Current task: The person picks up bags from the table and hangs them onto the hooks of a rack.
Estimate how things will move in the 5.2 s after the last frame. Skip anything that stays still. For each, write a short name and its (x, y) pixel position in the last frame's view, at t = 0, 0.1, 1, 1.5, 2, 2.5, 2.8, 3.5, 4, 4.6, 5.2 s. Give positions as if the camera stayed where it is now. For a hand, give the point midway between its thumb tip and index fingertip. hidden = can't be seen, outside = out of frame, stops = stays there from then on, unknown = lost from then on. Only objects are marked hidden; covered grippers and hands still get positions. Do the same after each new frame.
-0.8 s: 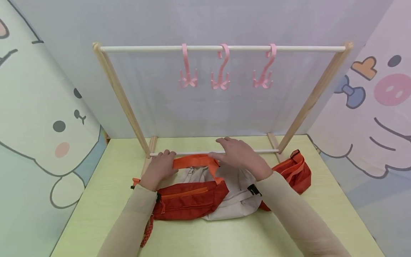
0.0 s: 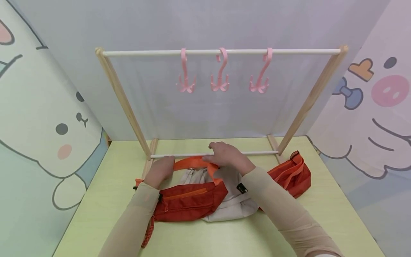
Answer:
red waist bag with orange strap: (190, 201) (190, 200) (189, 201) (187, 202) (187, 200) (187, 196) (192, 181) (192, 171) (191, 160) (191, 152) (194, 150)
left hand: (170, 168) (169, 165) (161, 144) (152, 136) (149, 124) (147, 123) (145, 120) (158, 110) (157, 95) (153, 83) (156, 79)
right hand: (206, 155) (206, 154) (194, 149) (191, 154) (194, 153) (199, 151) (205, 139) (210, 112) (211, 96) (213, 87) (213, 84)

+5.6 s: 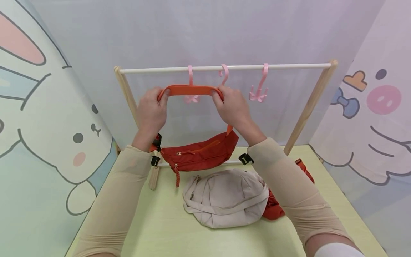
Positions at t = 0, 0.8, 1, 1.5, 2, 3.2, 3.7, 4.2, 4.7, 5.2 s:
red waist bag with orange strap: (199, 153) (198, 153) (198, 153) (197, 154) (199, 154) (198, 160) (191, 160) stops
left hand: (167, 92) (166, 94) (166, 94) (166, 94) (168, 94) (170, 105) (169, 109) (171, 116) (173, 120) (173, 121)
right hand: (215, 95) (214, 94) (214, 94) (214, 95) (214, 97) (210, 108) (206, 115) stops

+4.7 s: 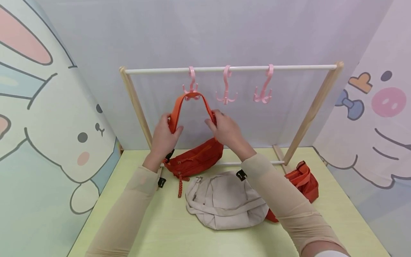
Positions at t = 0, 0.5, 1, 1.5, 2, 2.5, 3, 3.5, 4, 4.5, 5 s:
left hand: (177, 120) (177, 122) (172, 122) (170, 127) (183, 146) (206, 173) (216, 193) (220, 207) (221, 213) (223, 208) (223, 201)
right hand: (208, 117) (209, 117) (216, 118) (223, 127) (226, 151) (228, 183) (232, 203) (235, 212) (236, 213) (236, 210) (235, 205)

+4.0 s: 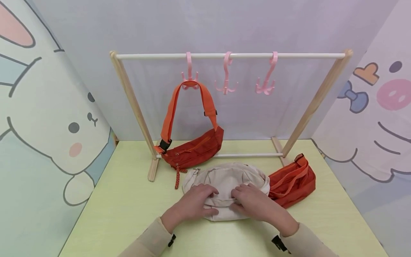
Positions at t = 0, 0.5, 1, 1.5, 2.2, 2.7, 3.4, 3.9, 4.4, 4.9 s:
beige shoulder bag: (225, 191) (225, 191) (225, 193) (228, 195) (229, 195) (228, 199) (226, 204) (227, 203) (225, 192) (224, 179)
left hand: (218, 206) (221, 202) (220, 195) (218, 180) (216, 163) (211, 149) (204, 129) (204, 117) (202, 105) (202, 92)
right hand: (233, 207) (234, 205) (233, 199) (232, 181) (235, 164) (237, 146) (246, 118) (249, 104) (248, 88) (246, 74)

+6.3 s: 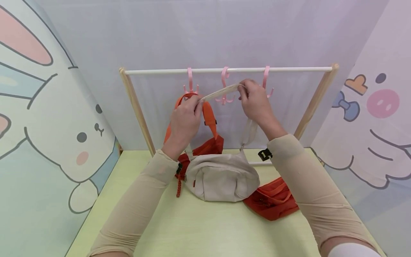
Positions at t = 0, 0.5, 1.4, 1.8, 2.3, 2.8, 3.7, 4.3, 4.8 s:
left hand: (203, 100) (203, 104) (201, 114) (201, 118) (202, 123) (202, 127) (197, 140) (201, 152) (207, 165)
right hand: (239, 86) (238, 91) (235, 101) (233, 107) (232, 113) (233, 115) (245, 135) (254, 153) (264, 174)

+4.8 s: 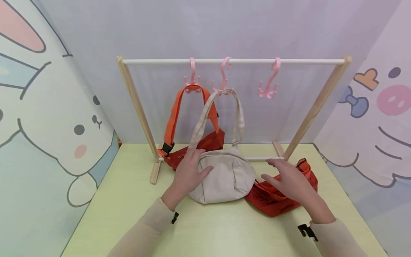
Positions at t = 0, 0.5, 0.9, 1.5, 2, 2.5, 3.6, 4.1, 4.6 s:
red waist bag with orange strap: (279, 194) (279, 194) (279, 193) (280, 193) (282, 193) (289, 191) (291, 174) (282, 193) (263, 179)
left hand: (209, 161) (211, 169) (210, 170) (211, 171) (211, 172) (211, 172) (219, 164) (237, 149) (254, 121)
right hand: (267, 171) (270, 192) (274, 197) (282, 184) (290, 160) (301, 148) (325, 120) (306, 115) (273, 111)

